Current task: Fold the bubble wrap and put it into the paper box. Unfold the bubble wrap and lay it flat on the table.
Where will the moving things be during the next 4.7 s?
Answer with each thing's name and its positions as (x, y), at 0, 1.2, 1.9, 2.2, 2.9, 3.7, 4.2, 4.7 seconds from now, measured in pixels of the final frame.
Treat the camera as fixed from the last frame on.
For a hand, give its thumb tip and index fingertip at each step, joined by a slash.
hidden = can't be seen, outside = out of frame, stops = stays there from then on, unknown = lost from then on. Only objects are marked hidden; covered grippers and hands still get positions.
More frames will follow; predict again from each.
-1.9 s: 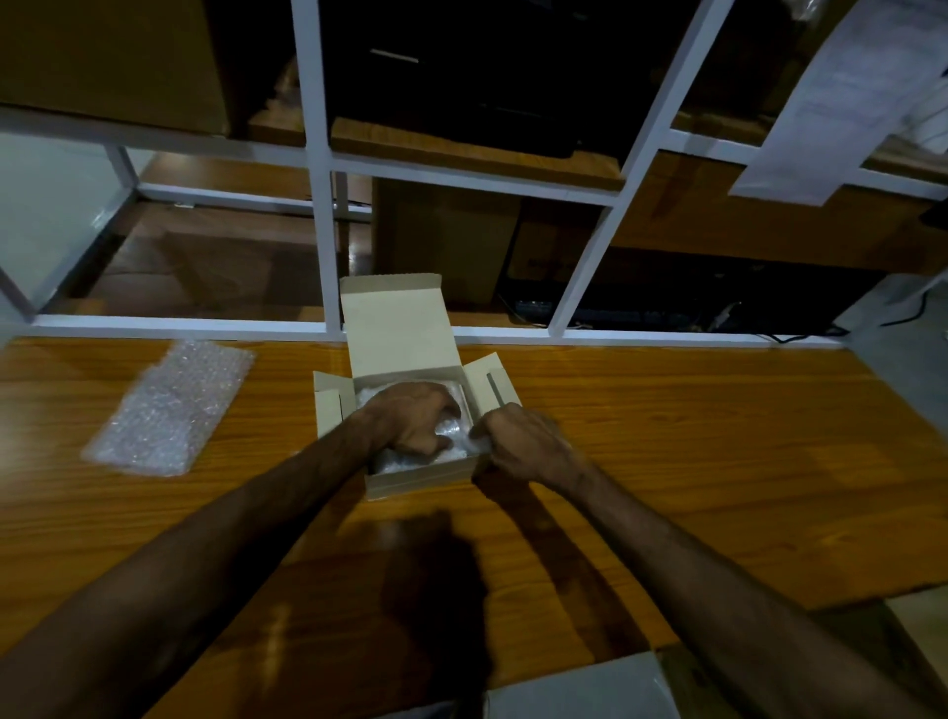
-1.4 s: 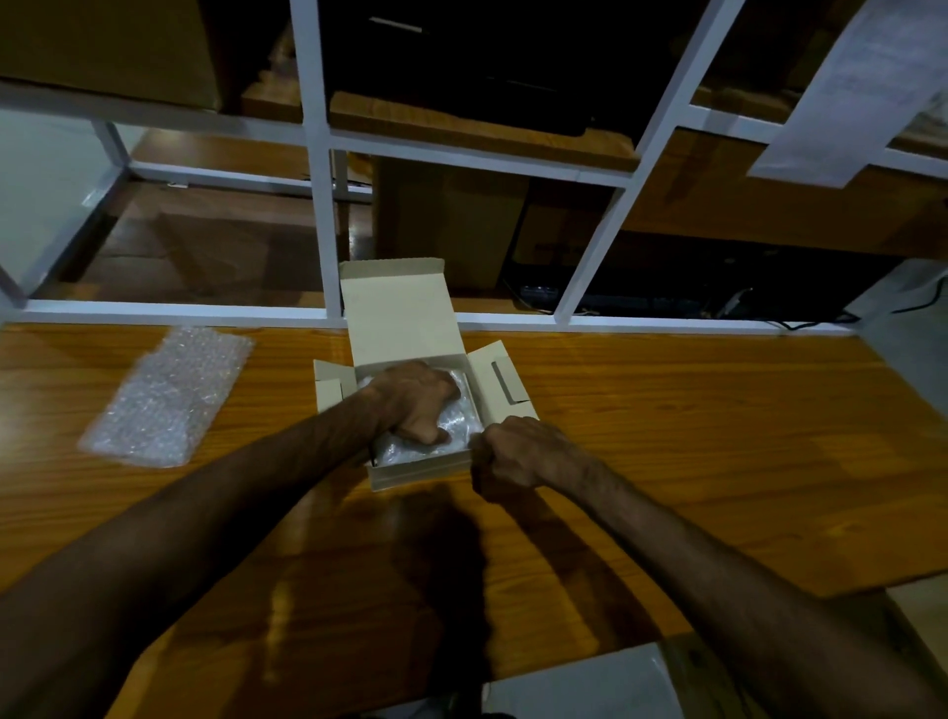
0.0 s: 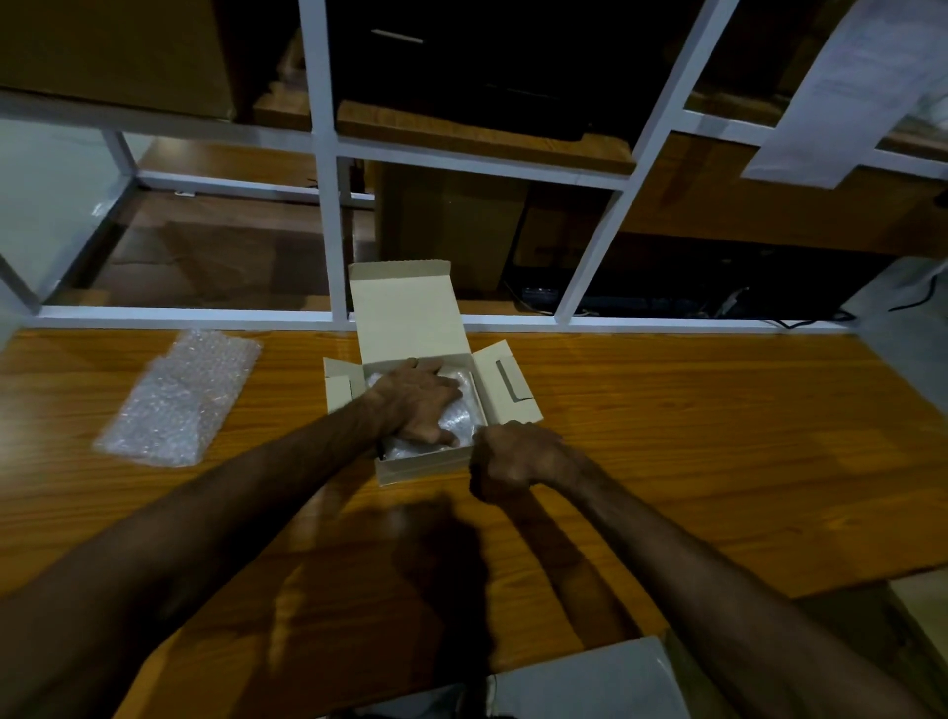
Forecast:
clear bubble wrap sheet: (181, 399) (181, 399) (181, 399) (181, 399) (181, 399) (188, 397) (193, 400) (249, 475)
left hand: (459, 440)/(458, 387) (413, 447)/(394, 393) (414, 448)/(383, 412) (408, 447)/(384, 417) (375, 593)/(356, 550) (152, 475)/(124, 442) (142, 457)/(143, 442) (188, 477)/(196, 438)
right hand: (482, 478)/(483, 465) (477, 470)/(473, 457) (475, 492)/(473, 446) (466, 472)/(472, 464) (454, 558)/(440, 528) (292, 565)/(288, 520) (252, 540)/(252, 489) (241, 466)/(302, 386)

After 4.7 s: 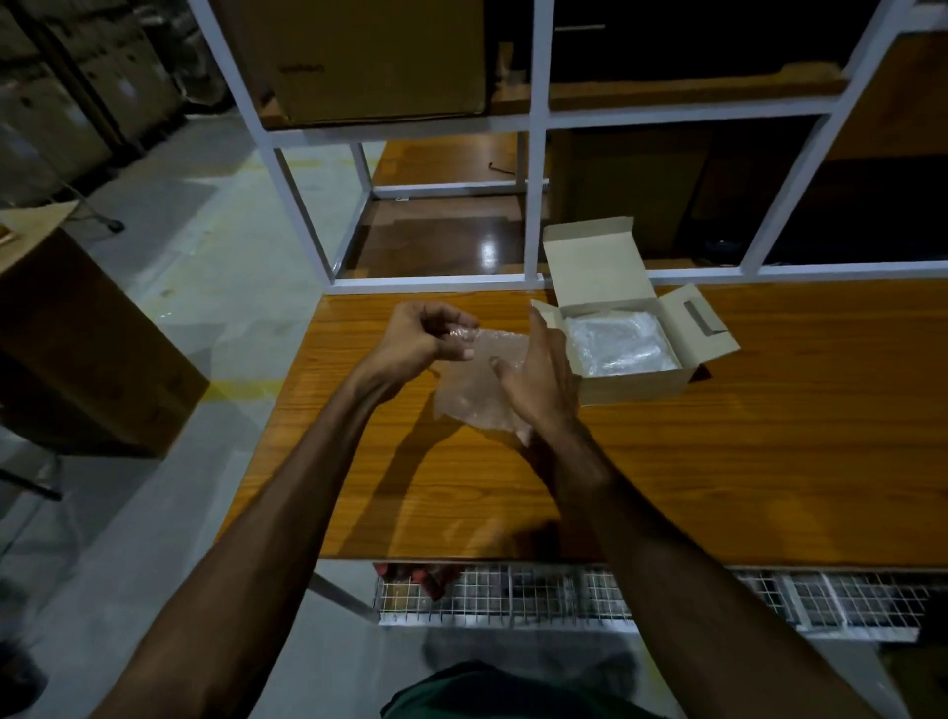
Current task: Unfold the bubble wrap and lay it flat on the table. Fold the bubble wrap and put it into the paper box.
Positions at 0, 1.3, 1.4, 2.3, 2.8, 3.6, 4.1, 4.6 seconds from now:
clear bubble wrap sheet: (483, 383) (647, 478) (643, 487) (637, 484) (654, 485) (660, 487) (644, 468) (650, 482)
left hand: (470, 355)/(473, 329) (596, 439)/(570, 411) (591, 460)/(564, 410) (615, 471)/(593, 439) (598, 485)/(595, 466) (603, 470)/(594, 461) (587, 440)/(586, 437) (606, 482)/(599, 473)
right hand: (493, 360)/(533, 302) (729, 435)/(730, 430) (730, 447)/(729, 436) (659, 472)/(646, 426) (701, 448)/(686, 411) (727, 423)/(732, 419) (747, 425)/(750, 432) (751, 430)/(726, 427)

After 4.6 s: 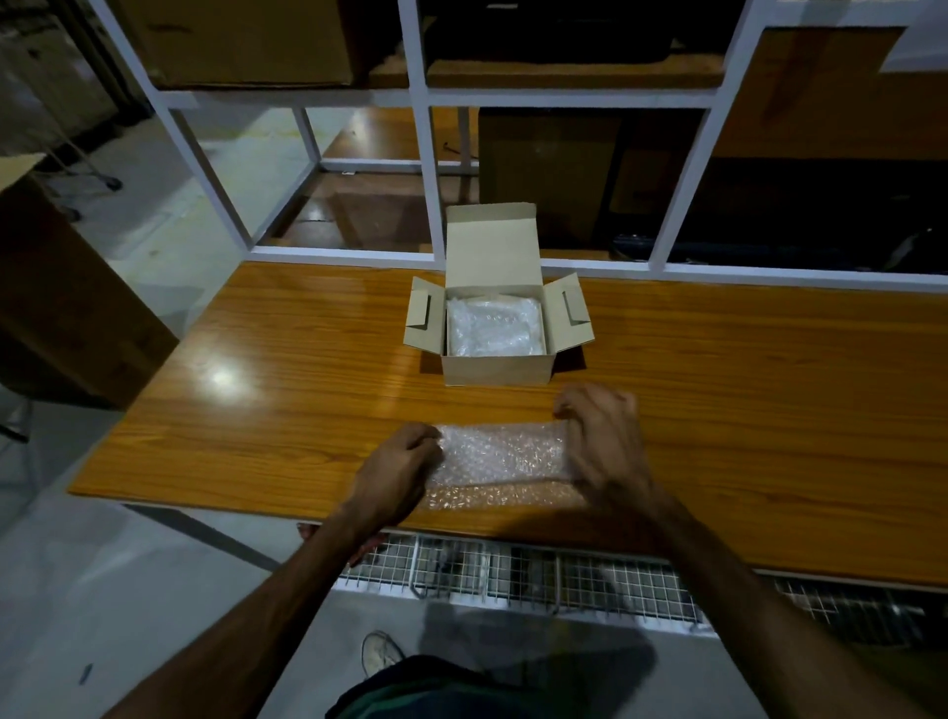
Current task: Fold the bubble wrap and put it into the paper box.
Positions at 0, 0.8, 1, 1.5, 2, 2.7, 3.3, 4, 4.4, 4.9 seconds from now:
clear bubble wrap sheet: (504, 464) (502, 467) (512, 469) (512, 458) (552, 465) (552, 468) (564, 472) (513, 382) (493, 328) (495, 322)
left hand: (437, 457)/(440, 448) (458, 468)/(430, 441) (444, 482)/(431, 469) (449, 426)/(425, 394) (563, 489)/(567, 452) (554, 497)/(568, 486) (546, 475)/(523, 427) (485, 382)/(467, 360) (482, 356)/(472, 301) (481, 341)/(482, 299)
right hand: (573, 418)/(552, 413) (563, 464)/(555, 433) (566, 464)/(569, 422) (573, 466)/(581, 460) (578, 462)/(584, 464) (570, 446)/(548, 427) (583, 469)/(594, 458) (544, 388)/(543, 382) (515, 340)/(525, 301) (508, 347)/(505, 303)

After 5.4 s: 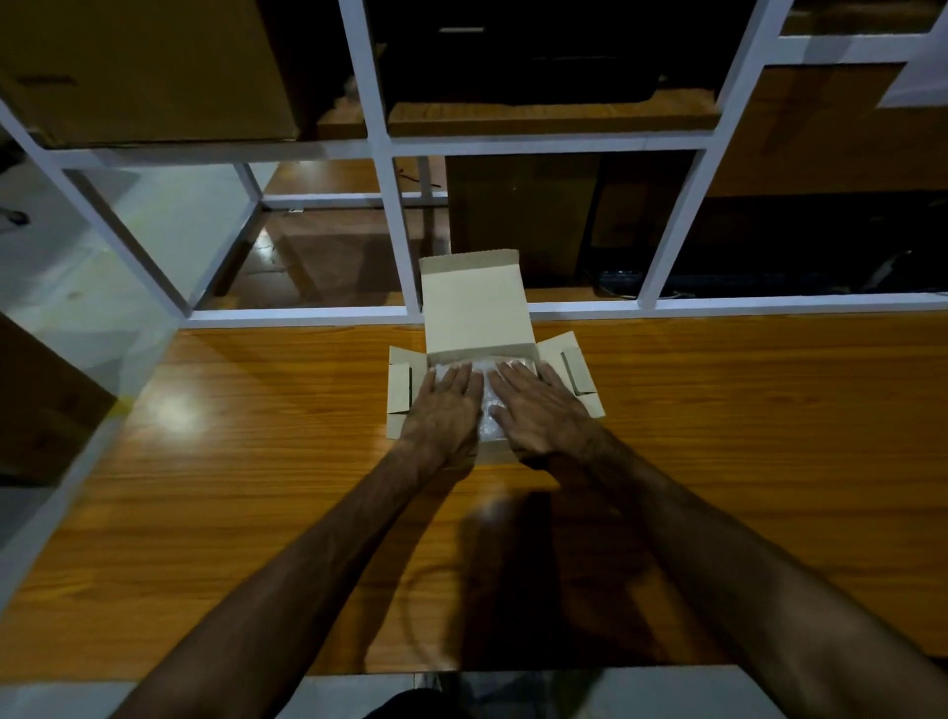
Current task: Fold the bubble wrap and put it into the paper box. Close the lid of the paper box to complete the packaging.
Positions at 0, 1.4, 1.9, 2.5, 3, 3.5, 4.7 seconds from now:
left hand: (486, 425)/(478, 367) (487, 420)/(474, 359) (463, 387)/(444, 351) (429, 383)/(429, 362) (470, 402)/(464, 379) (464, 399)/(465, 379) (471, 389)/(410, 329)
right hand: (490, 402)/(493, 366) (522, 422)/(506, 370) (581, 386)/(610, 368) (566, 382)/(570, 360) (542, 385)/(538, 352) (526, 396)/(513, 384) (520, 391)/(541, 328)

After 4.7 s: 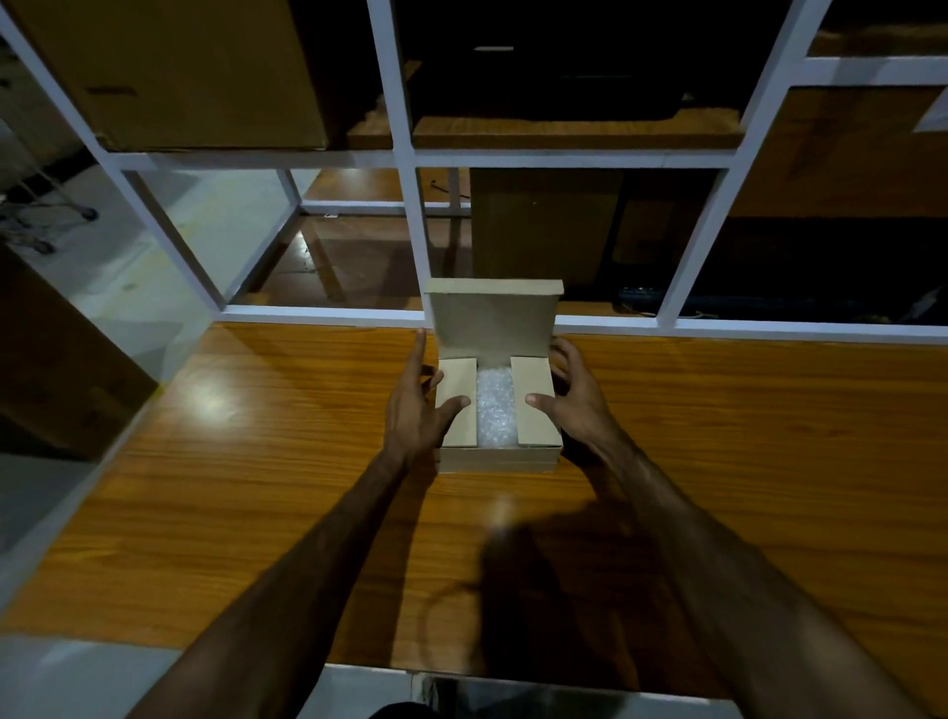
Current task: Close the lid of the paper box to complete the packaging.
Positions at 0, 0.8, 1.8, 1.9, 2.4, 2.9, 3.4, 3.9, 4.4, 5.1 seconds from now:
left hand: (476, 394)/(421, 332) (428, 411)/(450, 376) (461, 455)/(463, 393) (459, 457)/(463, 398) (454, 439)/(472, 413) (463, 448)/(472, 421) (469, 453)/(458, 409) (471, 453)/(453, 411) (470, 451)/(451, 417) (479, 443)/(459, 414)
right hand: (526, 400)/(551, 339) (515, 421)/(540, 360) (510, 446)/(540, 382) (510, 446)/(539, 382) (513, 449)/(536, 388) (520, 441)/(538, 387) (515, 446)/(536, 388) (511, 451)/(542, 372) (513, 448)/(541, 370) (519, 439)/(547, 410)

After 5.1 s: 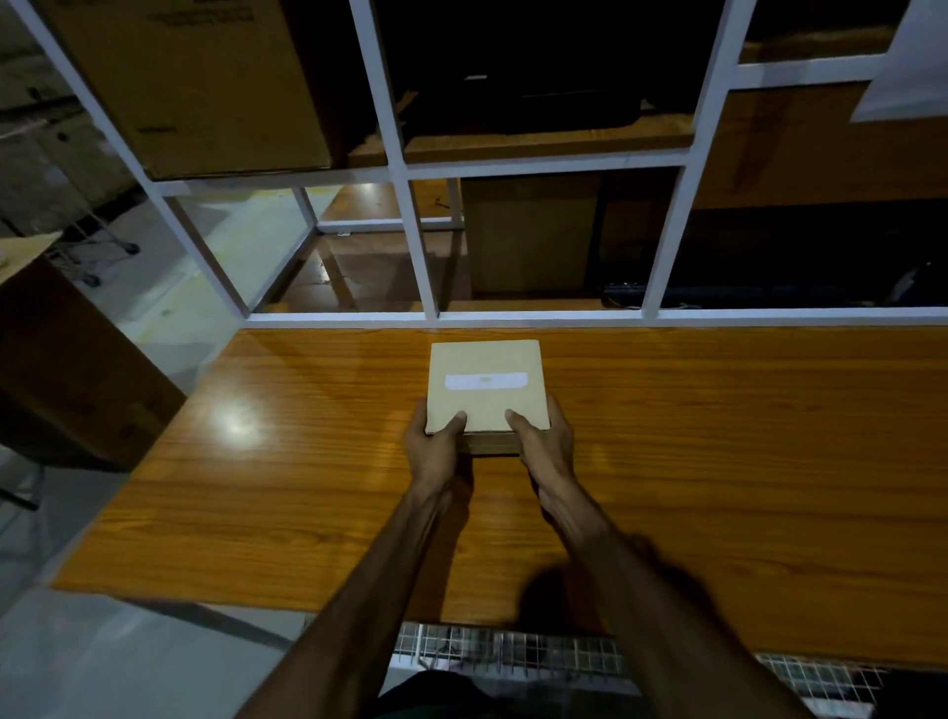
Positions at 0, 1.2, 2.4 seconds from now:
small cardboard box: (486, 396) (479, 372) (461, 367)
left hand: (466, 416)/(449, 393) (421, 392)/(423, 380) (386, 376)/(406, 365)
right hand: (502, 411)/(530, 389) (516, 392)/(536, 370) (514, 373)/(542, 353)

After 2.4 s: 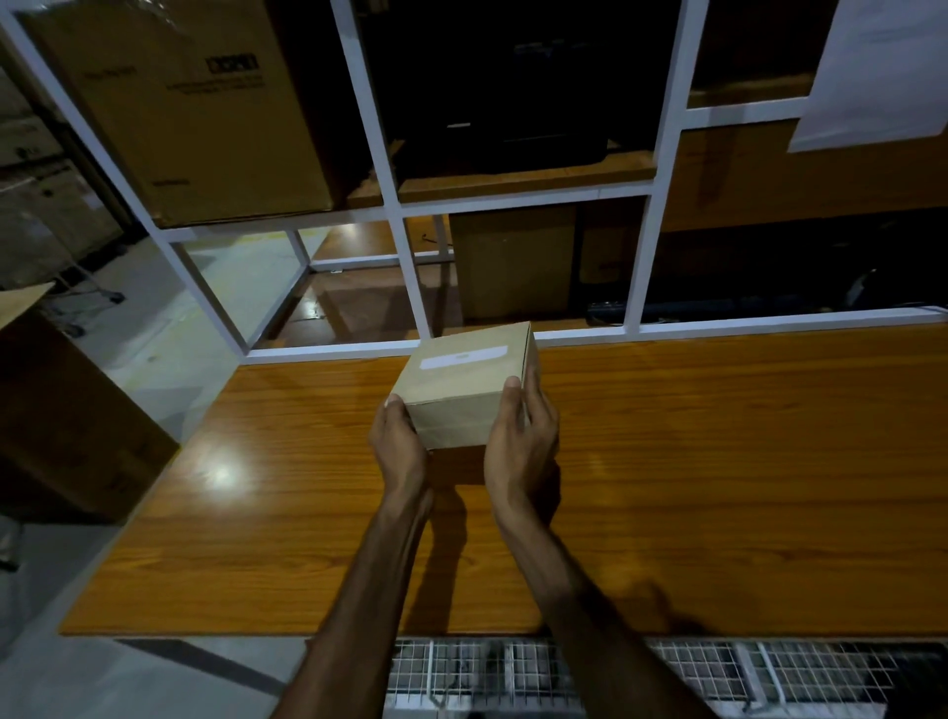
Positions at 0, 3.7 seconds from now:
small cardboard box: (464, 383) (471, 404)
left hand: (396, 394)/(412, 384) (394, 405)/(423, 425)
right hand: (515, 383)/(539, 364) (531, 409)/(519, 412)

